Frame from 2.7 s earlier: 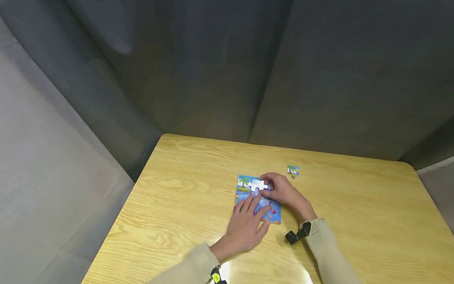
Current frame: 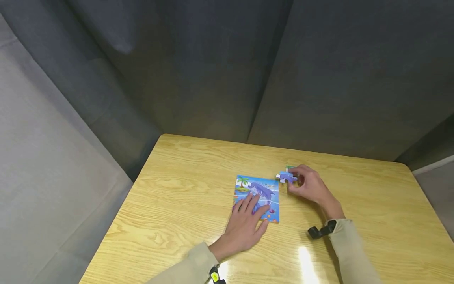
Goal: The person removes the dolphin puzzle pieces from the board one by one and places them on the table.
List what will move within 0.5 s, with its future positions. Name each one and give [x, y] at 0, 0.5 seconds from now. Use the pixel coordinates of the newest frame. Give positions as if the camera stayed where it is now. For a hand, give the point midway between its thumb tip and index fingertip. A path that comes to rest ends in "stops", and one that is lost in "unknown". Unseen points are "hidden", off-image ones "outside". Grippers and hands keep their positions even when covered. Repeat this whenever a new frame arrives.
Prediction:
dolphin back puzzle piece: [286, 177] [300, 173]
right hand: [293, 177] [307, 174]

